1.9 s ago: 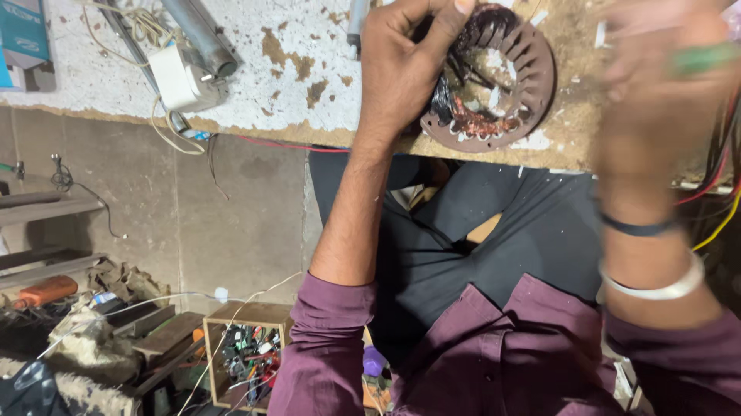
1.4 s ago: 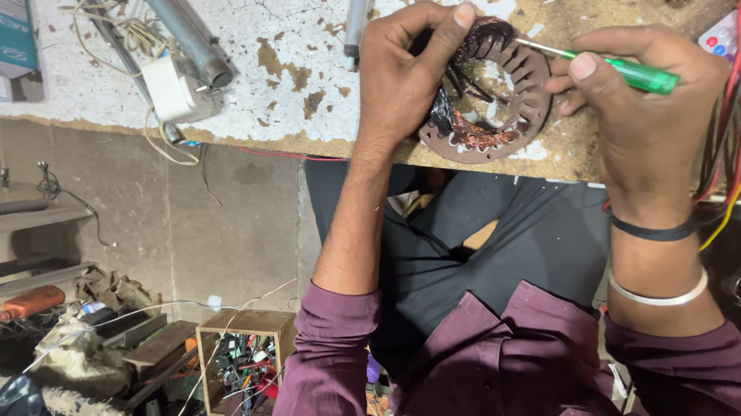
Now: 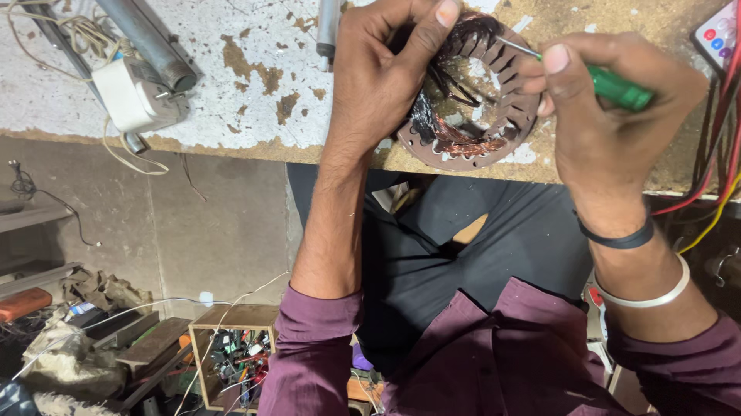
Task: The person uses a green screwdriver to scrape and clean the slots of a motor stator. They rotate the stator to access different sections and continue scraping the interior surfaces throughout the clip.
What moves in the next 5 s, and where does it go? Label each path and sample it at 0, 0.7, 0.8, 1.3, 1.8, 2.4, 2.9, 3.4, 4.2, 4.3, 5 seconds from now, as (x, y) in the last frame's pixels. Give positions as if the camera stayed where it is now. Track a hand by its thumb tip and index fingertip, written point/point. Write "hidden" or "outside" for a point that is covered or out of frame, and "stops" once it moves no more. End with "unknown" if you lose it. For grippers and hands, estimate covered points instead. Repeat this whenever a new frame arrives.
motor stator with copper windings: (469, 95) (468, 90) (469, 90) (465, 82) (470, 79) (466, 85) (464, 84) (463, 83) (465, 81) (466, 82) (470, 93)
green screwdriver: (585, 74) (592, 40) (548, 20) (672, 37) outside (592, 13) (574, 26) (530, 30) (528, 3) (526, 1) (524, 29)
left hand: (451, 11)/(446, 45) (447, 4)/(436, 45) (445, 11)/(451, 19) outside/(438, 30) outside/(439, 13) outside/(442, 18) outside/(438, 28) outside/(439, 27) outside/(441, 23) outside/(440, 23) (470, 4)/(456, 14)
right hand: (560, 57)/(548, 66) (544, 26)/(535, 29) outside/(536, 9) outside/(651, 25) outside (602, 2)/outside (554, 37)/(550, 7) (536, 59)/(552, 29) (528, 126)/outside (524, 128)/outside (495, 162)/(555, 5)

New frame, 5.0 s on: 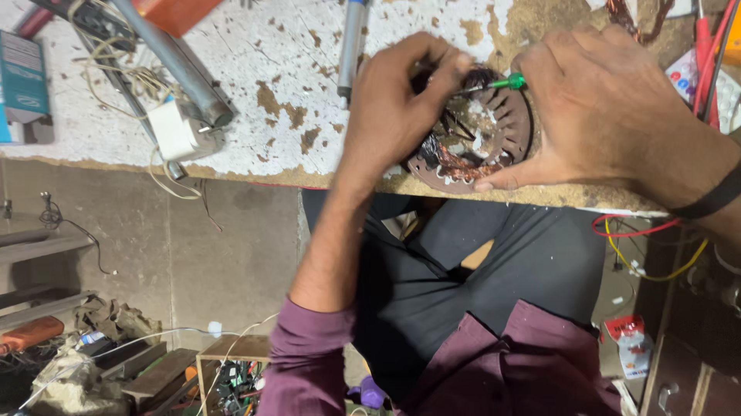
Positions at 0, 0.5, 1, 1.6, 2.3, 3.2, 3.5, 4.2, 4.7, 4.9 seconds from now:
motor stator with copper windings: (469, 131) (463, 127) (466, 120) (458, 121) (462, 114) stops
green screwdriver: (513, 81) (503, 89) (504, 103) (617, 35) stops
left hand: (469, 61)/(457, 68) (498, 46)/(484, 64) (486, 31)/(472, 58) (482, 29)/(473, 55) (482, 23)/(473, 53) (480, 18)/(470, 36) (479, 18)/(470, 32) (482, 15)/(471, 34) stops
right hand: (492, 190)/(538, 63) (476, 184)/(551, 96) (489, 176)/(539, 98) (519, 115)/(519, 91) (431, 169)/(476, 79) (434, 164)/(480, 63) (423, 162)/(469, 66) (434, 157)/(470, 88) (429, 146)/(458, 110) (430, 146)/(466, 121)

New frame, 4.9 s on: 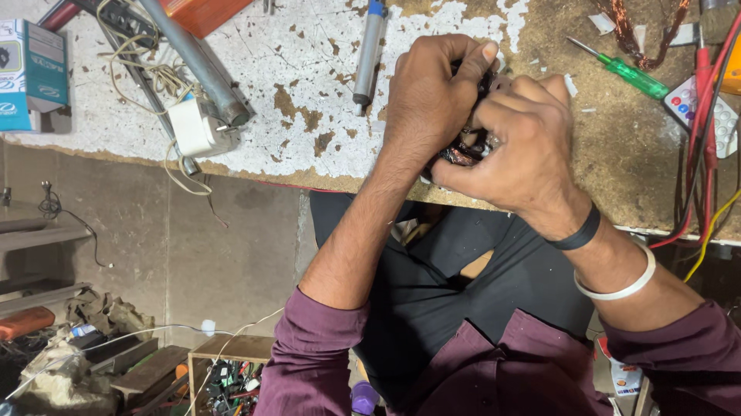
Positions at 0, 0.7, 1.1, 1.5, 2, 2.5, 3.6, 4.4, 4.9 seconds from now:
motor stator with copper windings: (475, 129) (476, 129) (478, 130) (477, 131) (480, 130) (473, 135) (475, 150) stops
green screwdriver: (622, 69) (622, 69) (622, 69) (622, 69) (622, 69) (624, 81) (563, 131) (551, 112) (547, 109)
left hand: (495, 43)/(484, 63) (491, 47)/(481, 65) (492, 47)/(482, 69) (490, 47)/(482, 64) (493, 50)/(483, 73) (467, 29)/(507, 80) (462, 29)/(509, 54) (477, 31)/(507, 78) (485, 39)/(509, 76)
right hand: (442, 160)/(478, 138) (437, 163)/(474, 141) (435, 170)/(463, 149) (438, 177)/(483, 144) (451, 191)/(478, 144) (600, 77)/(611, 50) (547, 134)/(549, 124) (557, 127)/(547, 112) (514, 119)/(521, 101)

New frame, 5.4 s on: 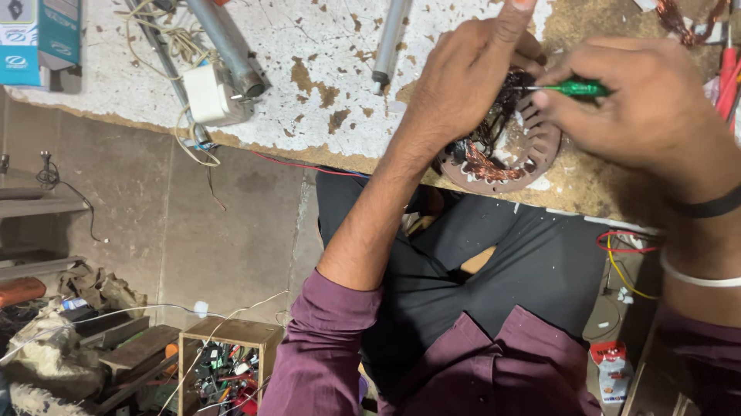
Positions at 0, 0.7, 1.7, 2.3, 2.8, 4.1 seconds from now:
green screwdriver: (570, 88) (598, 45) (548, 126) (593, 108) (604, 63) (647, 97)
left hand: outside/(529, 53) outside/(533, 56) (539, 62)/(537, 58) (538, 53)/(536, 46) stops
right hand: (541, 96)/(553, 83) (545, 71)/(557, 42) (551, 113)/(549, 108) (566, 110)/(580, 86) (608, 52)/(600, 65) (654, 70)/(667, 61)

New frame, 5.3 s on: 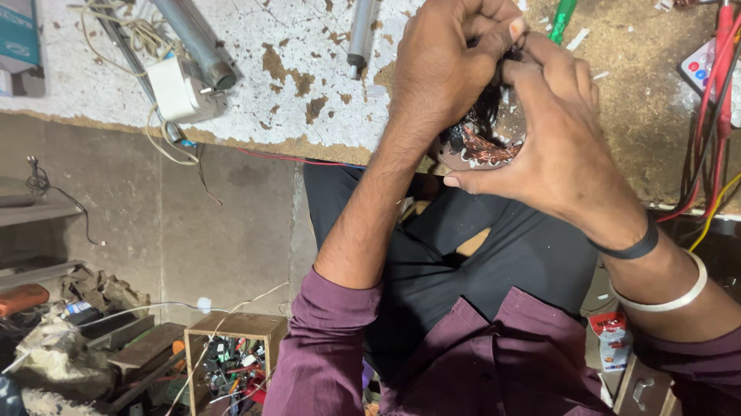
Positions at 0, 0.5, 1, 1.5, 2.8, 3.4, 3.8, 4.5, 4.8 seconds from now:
motor stator with copper windings: (492, 116) (493, 120) (495, 116) (498, 119) (500, 111) (499, 110) (501, 106) (492, 95) (489, 96)
left hand: (522, 25)/(516, 24) (524, 30)/(519, 25) (522, 27)/(514, 24) (524, 28)/(514, 27) (522, 23)/(511, 24) (526, 18)/(517, 20) (498, 20)/(496, 12) (473, 10)/(475, 7) (471, 8)/(474, 10)
right hand: (460, 183)/(500, 78) (459, 185)/(495, 111) (461, 187)/(497, 116) (456, 178)/(497, 121) (451, 171)/(500, 137) (451, 168)/(496, 143) (455, 165)/(491, 123) (436, 144)/(483, 110) (448, 149)/(488, 124)

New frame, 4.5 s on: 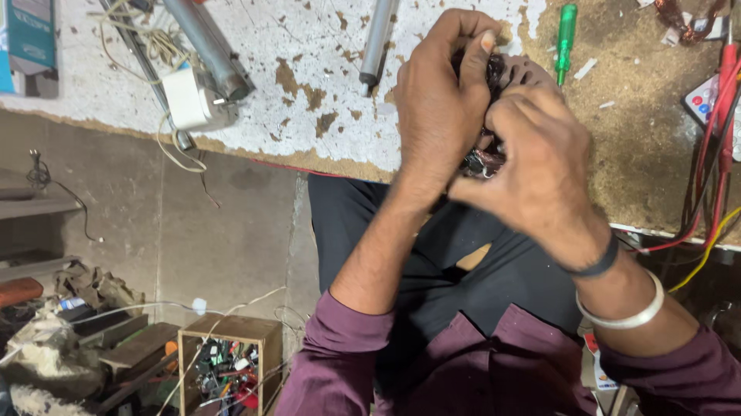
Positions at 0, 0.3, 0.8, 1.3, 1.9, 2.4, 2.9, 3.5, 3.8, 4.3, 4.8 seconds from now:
motor stator with copper windings: (500, 118) (497, 119) (499, 119) (497, 120) (511, 138) (517, 142) (517, 143) (515, 141) (520, 137) stops
left hand: (485, 36)/(486, 33) (483, 34)/(485, 35) (483, 37)/(486, 35) (485, 25)/(490, 26) (503, 30)/(516, 50) (556, 167)/(531, 102) (514, 233)/(496, 121) (529, 220)/(490, 145) (540, 204)/(487, 84) (555, 196)/(515, 98) (559, 206)/(504, 116)
right hand: (443, 163)/(491, 132) (455, 167)/(496, 146) (462, 163)/(499, 159) (453, 121)/(492, 124) (666, 92)/(573, 82) (657, 98)/(572, 80) (648, 91)/(565, 86) (618, 100)/(544, 87) (611, 103)/(535, 84) (630, 100)/(547, 102) (625, 94)/(552, 100)

